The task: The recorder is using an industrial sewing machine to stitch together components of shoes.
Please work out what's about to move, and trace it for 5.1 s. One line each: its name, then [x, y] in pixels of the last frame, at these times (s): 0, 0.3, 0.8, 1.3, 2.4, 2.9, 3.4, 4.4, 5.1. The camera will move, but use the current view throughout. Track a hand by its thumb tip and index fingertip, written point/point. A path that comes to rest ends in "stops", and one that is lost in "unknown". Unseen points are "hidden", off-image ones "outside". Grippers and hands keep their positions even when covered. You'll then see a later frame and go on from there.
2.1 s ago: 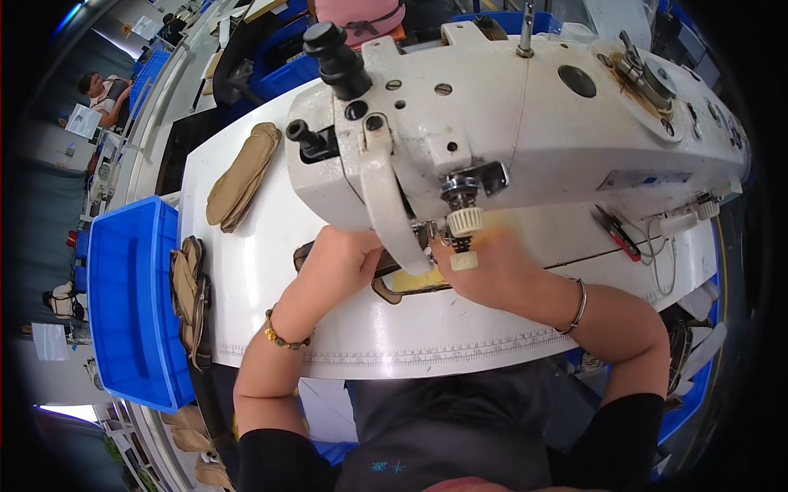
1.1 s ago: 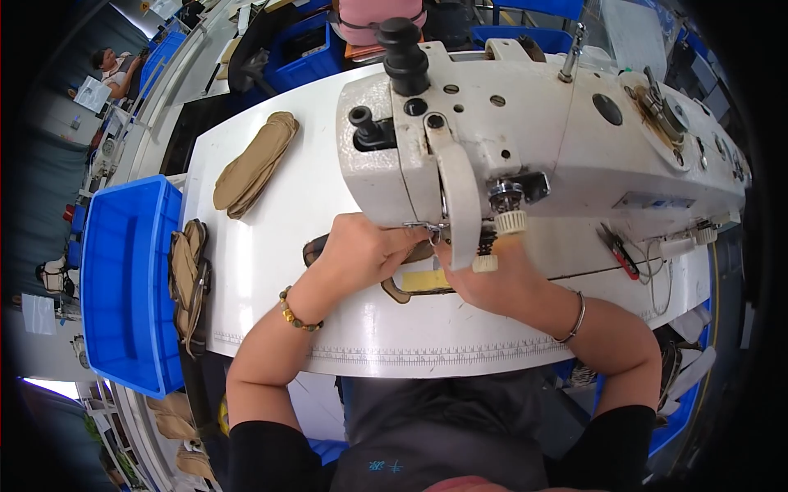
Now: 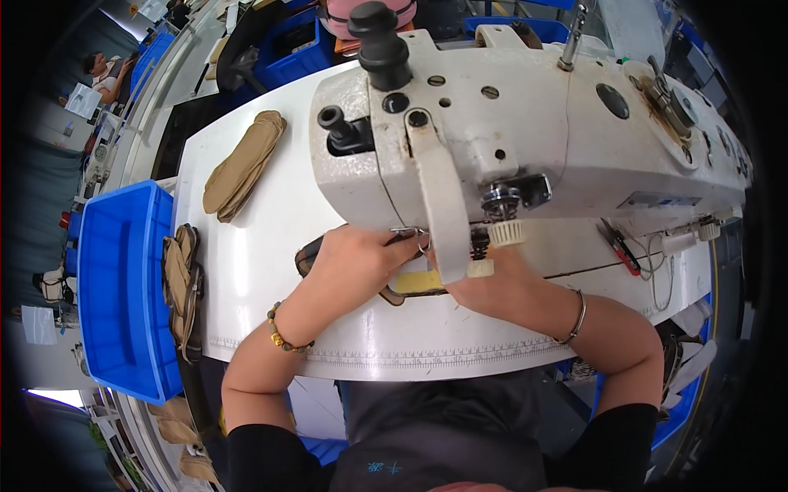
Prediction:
plaid fabric upper with tan lining: [323, 256] [321, 257] [377, 309] [385, 292] [390, 304] [408, 305] [405, 306] [397, 269] [413, 276]
left hand: [399, 253]/[414, 241] [400, 254]/[418, 240] [407, 253]/[415, 242] [390, 241]/[402, 228] [404, 257]/[410, 244] [410, 258]/[411, 252] [422, 288]/[403, 277] [411, 310]/[426, 284] [410, 264]/[421, 247]
right hand: [440, 262]/[432, 251] [441, 263]/[431, 248] [447, 264]/[442, 253] [448, 270]/[458, 266] [439, 298]/[431, 281] [447, 294]/[443, 281] [434, 292]/[431, 276] [441, 337]/[448, 324] [445, 291]/[452, 289]

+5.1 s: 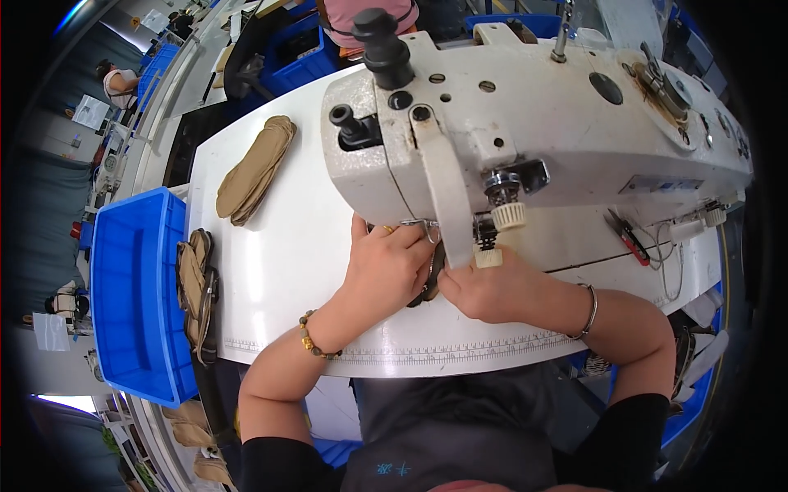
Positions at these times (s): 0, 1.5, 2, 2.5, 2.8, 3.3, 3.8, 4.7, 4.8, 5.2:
plaid fabric upper with tan lining: [425, 273] [406, 238] [404, 235] [404, 233] [405, 227] [362, 221] [351, 218] [351, 218] [353, 218] [354, 230]
left hand: [422, 262]/[432, 245] [416, 266]/[420, 248] [415, 265]/[430, 251] [425, 260]/[436, 249] [422, 250]/[426, 243] [413, 247]/[421, 236] [407, 251]/[424, 236] [414, 268]/[419, 230] [408, 266]/[417, 227] [415, 256]/[422, 235]
right hand: [456, 287]/[464, 284] [454, 288]/[456, 281] [457, 294]/[454, 282] [458, 296]/[452, 281] [459, 275]/[443, 254] [462, 278]/[440, 251] [465, 272]/[450, 260] [454, 260]/[446, 247] [453, 256]/[450, 247] [464, 260]/[448, 246]

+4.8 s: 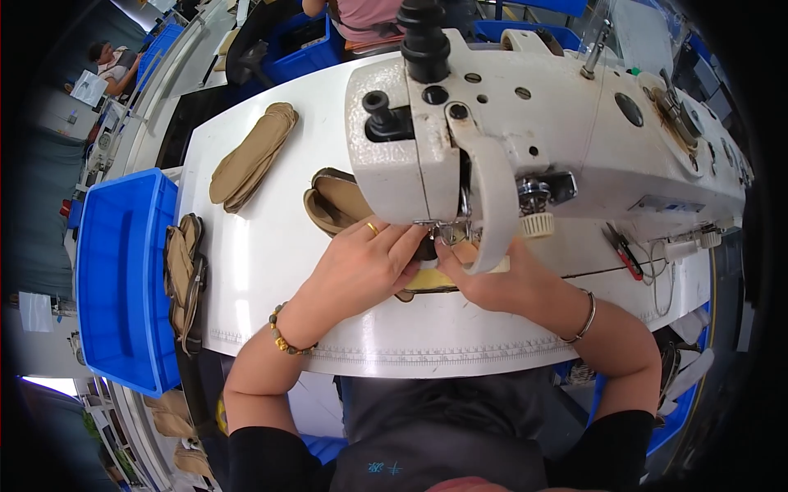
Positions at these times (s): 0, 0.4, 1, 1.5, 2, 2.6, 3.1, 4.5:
plaid fabric upper with tan lining: [351, 213] [351, 225] [357, 214] [352, 220] [350, 227] [344, 229] [345, 235] hidden
left hand: [403, 266]/[417, 226] [412, 255]/[421, 235] [412, 255]/[427, 236] [412, 262]/[427, 241] [405, 259]/[423, 236] [405, 253]/[417, 236] [390, 252]/[405, 227] [253, 168]/[245, 168]
right hand: [449, 258]/[446, 249] [460, 263]/[446, 247] [449, 246]/[449, 243] [454, 260]/[458, 255] [462, 268]/[477, 268] [452, 277]/[465, 273] [462, 274]/[453, 256] [606, 315]/[612, 300]

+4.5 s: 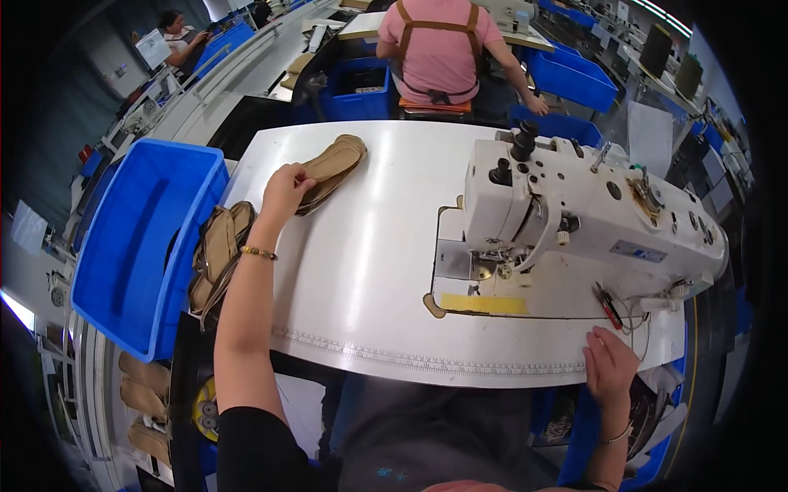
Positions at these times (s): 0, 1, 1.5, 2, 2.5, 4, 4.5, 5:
tan oval fabric piece: [327, 165] [409, 264] stops
plaid fabric upper with tan lining: hidden hidden [225, 278] [225, 278] [225, 278] [430, 331] [425, 355] [428, 366]
bunch of plaid fabric uppers: [218, 256] [225, 243] [205, 206] [184, 215] [232, 237] stops
left hand: [312, 184]/[304, 182] [244, 244]/[226, 242] [203, 229]/[199, 218] [175, 204]/[177, 196] [224, 218]/[207, 219] [394, 309]/[393, 315] [427, 353]/[433, 335] [441, 355]/[451, 343]
right hand: [590, 350]/[596, 336] [455, 333]/[448, 294] [453, 333]/[448, 294] [455, 333]/[449, 294] [455, 335]/[448, 296] [452, 339]/[448, 328] [453, 338]/[451, 340] [450, 325]/[450, 335]

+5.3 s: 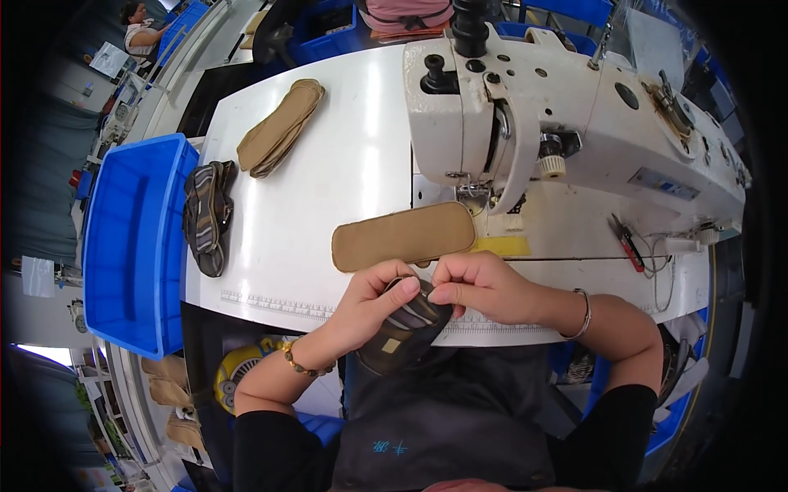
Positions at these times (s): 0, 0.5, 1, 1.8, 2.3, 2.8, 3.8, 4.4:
tan oval fabric piece: [403, 236] [418, 226] [392, 242] [386, 242] [388, 239] stops
plaid fabric upper with tan lining: [405, 330] [381, 287] [393, 254] [398, 250] [403, 252] [404, 251] [401, 253] [397, 247]
left hand: [416, 285]/[419, 291] [437, 269]/[430, 258] [442, 235]/[442, 229] [436, 218]/[439, 215] [445, 220]/[439, 217] [437, 222]/[438, 215] [437, 218]/[433, 210] [432, 213]/[434, 199]
right hand: [434, 292]/[441, 299] [469, 267]/[459, 239] [461, 280]/[462, 263] [459, 263]/[454, 245] [469, 260]/[462, 243] [468, 261]/[462, 248] [469, 262]/[466, 249] [472, 268]/[460, 244]

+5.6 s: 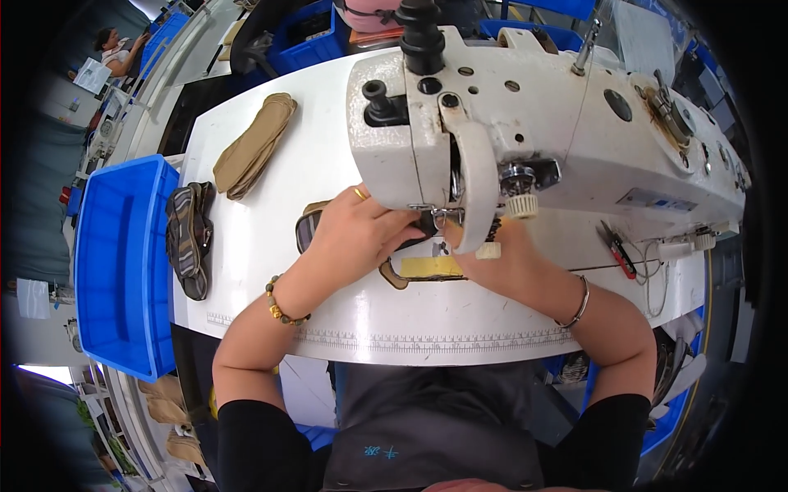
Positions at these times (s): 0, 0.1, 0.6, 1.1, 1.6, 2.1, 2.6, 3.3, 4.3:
tan oval fabric piece: [357, 225] [353, 224] [353, 223] [355, 223] [352, 225] [353, 232] [358, 284] [382, 287] [393, 285]
plaid fabric upper with tan lining: [363, 234] [359, 232] [363, 233] [365, 232] [362, 236] [372, 249] [382, 285] [406, 288] [416, 288]
left hand: [410, 233]/[416, 210] [418, 243]/[427, 218] [414, 232]/[424, 215] [421, 235]/[428, 216] [422, 226]/[426, 206] [424, 218]/[424, 195] [417, 225]/[416, 203] [426, 222]/[422, 195] [420, 218]/[422, 194]
right hand: [448, 232]/[445, 220] [449, 234]/[446, 222] [459, 234]/[445, 232] [470, 237]/[460, 227] [444, 250]/[444, 247] [449, 242]/[442, 233] [442, 287]/[424, 274] [449, 271]/[450, 267] [458, 268]/[450, 256]

